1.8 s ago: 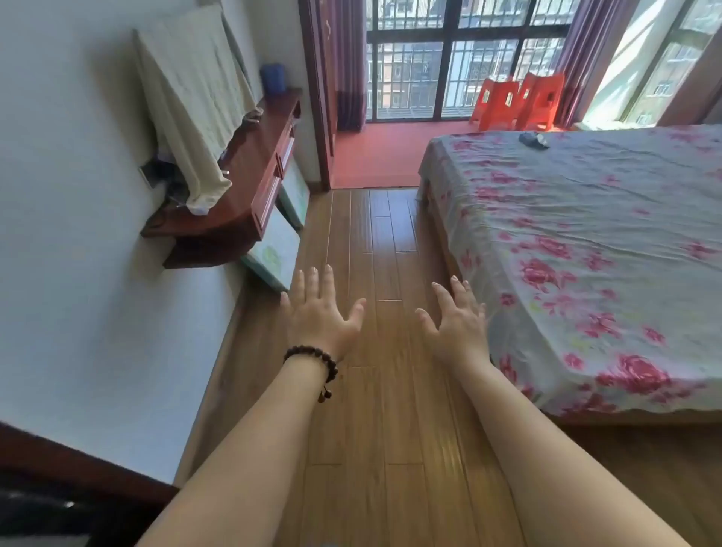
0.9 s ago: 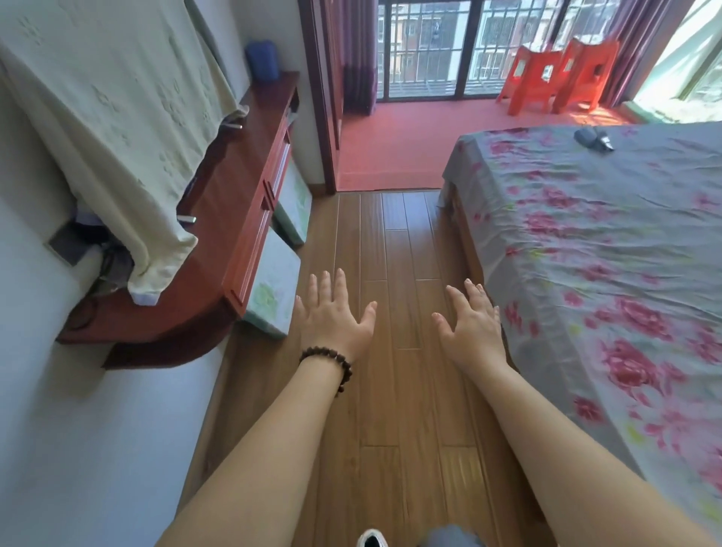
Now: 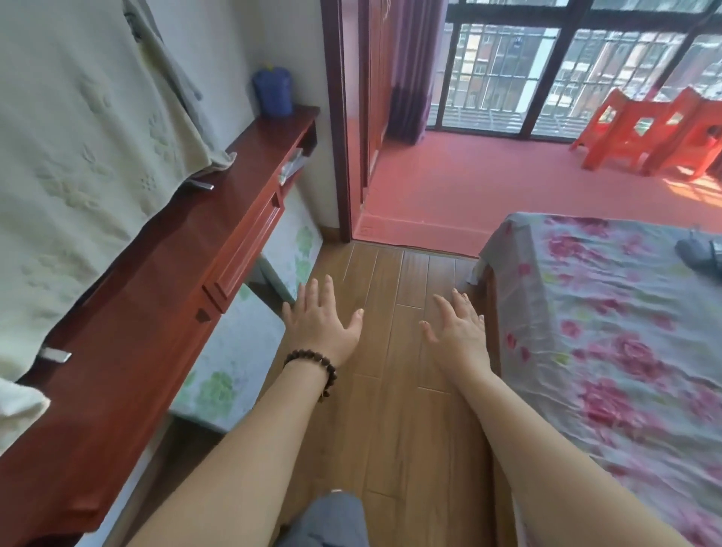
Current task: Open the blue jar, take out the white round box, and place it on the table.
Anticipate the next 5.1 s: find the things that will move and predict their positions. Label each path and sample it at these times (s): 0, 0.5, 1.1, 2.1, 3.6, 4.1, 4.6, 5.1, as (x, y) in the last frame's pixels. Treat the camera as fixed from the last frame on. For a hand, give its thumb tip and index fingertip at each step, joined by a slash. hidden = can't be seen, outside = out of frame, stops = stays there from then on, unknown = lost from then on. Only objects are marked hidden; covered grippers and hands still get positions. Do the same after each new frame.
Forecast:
blue jar lid with yellow knob: (271, 74) (271, 74) (271, 74) (272, 70) (305, 110) stops
left hand: (357, 306)/(325, 272) (324, 179)/(298, 163) (294, 109)/(271, 98) (284, 76)/(258, 72) stops
right hand: (424, 319)/(436, 293) (371, 183)/(377, 167) (329, 108)/(331, 97) (276, 71)/(274, 62) (307, 109)/(306, 107) (295, 76)/(293, 74) (276, 88)/(270, 84) (276, 85)/(271, 82)

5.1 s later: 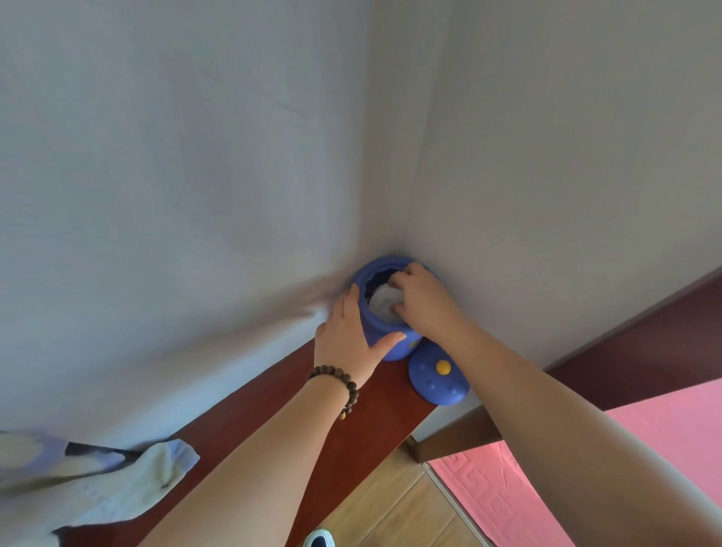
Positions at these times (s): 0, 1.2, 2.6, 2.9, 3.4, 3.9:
blue jar lid with yellow knob: (439, 373) (439, 373) (439, 373) (439, 373) (437, 373) (443, 326)
white round box: (387, 301) (234, 454) outside stops
left hand: (401, 329)/(355, 281) (207, 496)/(147, 471) (220, 542)/(183, 499) (361, 408)/(312, 365) (410, 343)/(356, 293) (407, 333)/(352, 285)
right hand: (396, 305)/(393, 283) (245, 463)/(238, 444) (302, 491)/(298, 449) (433, 392)/(444, 358) (443, 375)/(444, 370) (459, 329)/(454, 311)

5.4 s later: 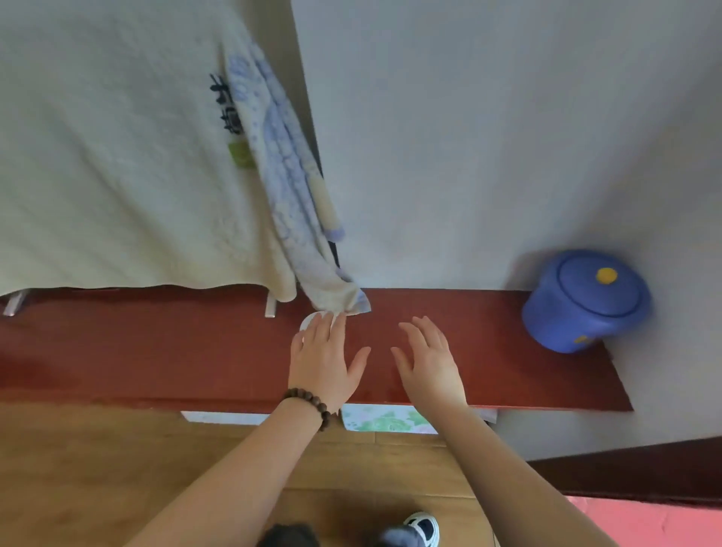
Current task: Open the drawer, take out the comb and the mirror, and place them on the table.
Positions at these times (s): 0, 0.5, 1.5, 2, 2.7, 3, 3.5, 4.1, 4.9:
red wooden drawer: hidden (216, 422) (234, 408) (211, 471) outside outside stops
cream comb: hidden hidden hidden (126, 493) (126, 493) (126, 493) (126, 493) (133, 482) (96, 377)
yellow hand mirror: hidden hidden hidden (205, 497) (205, 497) (205, 497) (205, 497) (206, 492) (175, 370)
left hand: (366, 345)/(341, 315) (207, 425)/(194, 386) (193, 410)/(191, 406) (162, 480)/(166, 476) outside outside (151, 477)/(147, 459) (141, 481)/(128, 495) (90, 394)/(100, 377)
right hand: (396, 345)/(403, 323) (269, 418)/(285, 393) (286, 419)/(285, 409) (274, 491)/(268, 488) outside outside (233, 500)/(240, 468) (231, 500)/(242, 487) (195, 406)/(198, 380)

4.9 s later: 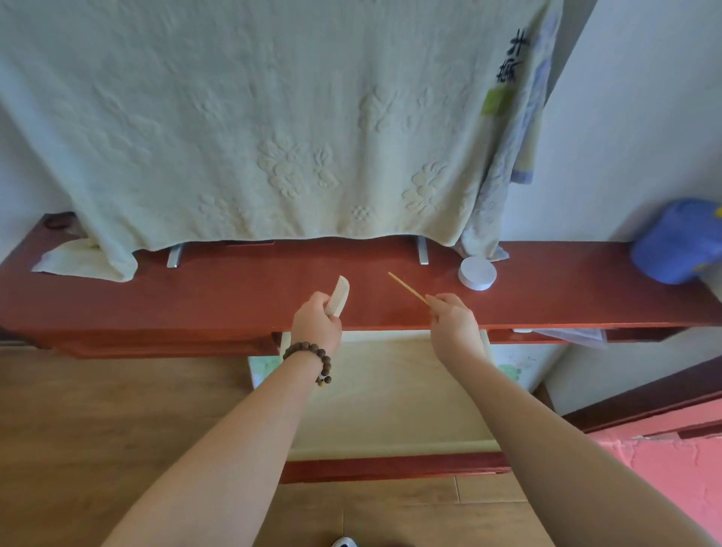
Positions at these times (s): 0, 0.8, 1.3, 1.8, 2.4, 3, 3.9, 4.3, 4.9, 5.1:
red wooden drawer: (389, 466) (389, 466) (389, 466) (389, 466) (389, 466) (399, 465) (388, 384) (387, 364) (384, 352) (381, 351)
cream comb: (337, 298) (353, 284) (353, 289) (358, 283) stops
yellow hand mirror: (410, 289) (400, 276) (398, 276) (397, 277) (398, 270) stops
left hand: (330, 314)/(330, 301) (340, 295)/(343, 275) (348, 310)/(342, 286) (377, 307)/(365, 283) (371, 316)/(359, 289) (370, 471)/(327, 415) (354, 387)/(312, 350) (356, 370)/(305, 344) (356, 349)/(298, 353) (352, 343)/(299, 340)
right hand: (441, 314)/(428, 297) (416, 306)/(405, 284) (404, 304)/(403, 283) (394, 304)/(399, 283) (393, 308)/(398, 285) (390, 466)/(432, 414) (412, 379)/(450, 356) (419, 364)/(468, 347) (408, 346)/(466, 350) (409, 338)/(463, 336)

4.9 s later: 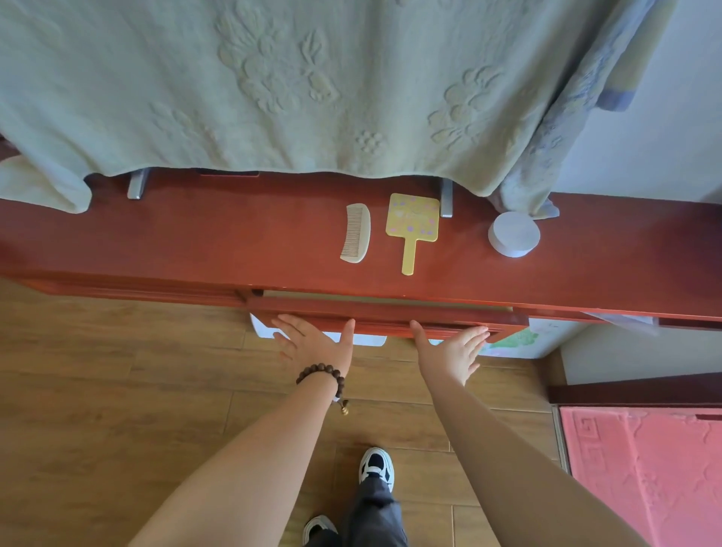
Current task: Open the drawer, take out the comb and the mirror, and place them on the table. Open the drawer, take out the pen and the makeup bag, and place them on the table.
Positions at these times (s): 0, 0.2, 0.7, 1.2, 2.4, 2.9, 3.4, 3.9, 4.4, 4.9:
red wooden drawer: (135, 292) (135, 292) (135, 292) (135, 292) (148, 296) (155, 308) (131, 368) (119, 404) (111, 426) (32, 438)
left hand: (350, 318)/(281, 315) (346, 308)/(283, 299) (314, 330)/(273, 305) (183, 337)/(154, 312) (45, 282)/(106, 297) (42, 303)/(99, 310) (12, 365)/(78, 371) outside/(61, 407) outside/(48, 428) outside
right hand: (413, 319)/(484, 329) (416, 309)/(482, 311) (391, 335)/(422, 312) (236, 338)/(259, 312) (228, 293)/(220, 305) (221, 314)/(216, 322) (204, 372)/(193, 374) (191, 415)/(184, 410) (181, 436)/(176, 430) outside

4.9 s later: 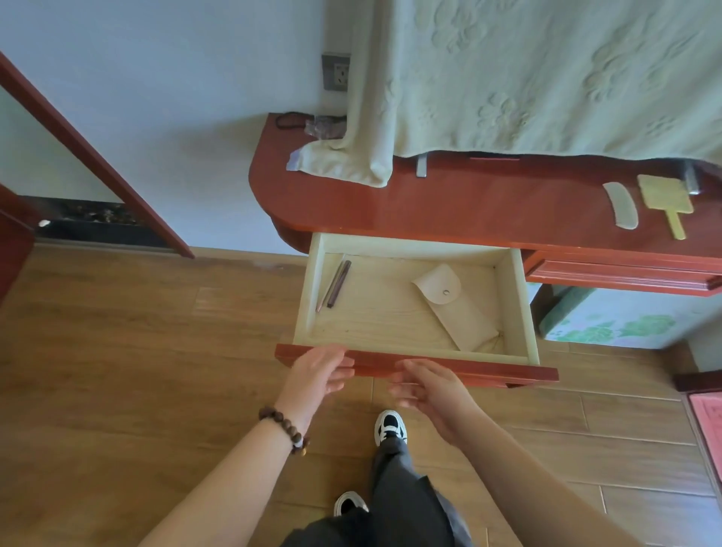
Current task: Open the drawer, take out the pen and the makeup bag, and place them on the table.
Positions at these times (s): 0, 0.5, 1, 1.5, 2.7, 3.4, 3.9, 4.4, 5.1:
thin silver pen: (329, 286) (329, 286) (339, 272) (351, 276) (435, 183) (435, 193) stops
dark brown pen: (338, 283) (338, 283) (350, 280) (373, 297) (457, 192) (463, 198) stops
beige makeup bag: (455, 307) (455, 307) (455, 307) (455, 307) (455, 307) (455, 307) (449, 309) (489, 265) (522, 201)
left hand: (342, 349)/(350, 350) (348, 294)/(340, 274) (339, 301)/(335, 276) (343, 294)/(345, 283) (434, 200)/(427, 192) (423, 238)/(421, 232) (416, 280)/(410, 267) (433, 241)/(412, 213) (437, 236)/(414, 210)
right hand: (405, 364)/(396, 368) (355, 269)/(359, 276) (347, 275)/(353, 276) (377, 297)/(380, 294) (456, 192)/(463, 193) (468, 251)/(475, 250) (445, 311)/(467, 296) (493, 267)/(507, 259) (527, 194)/(540, 191)

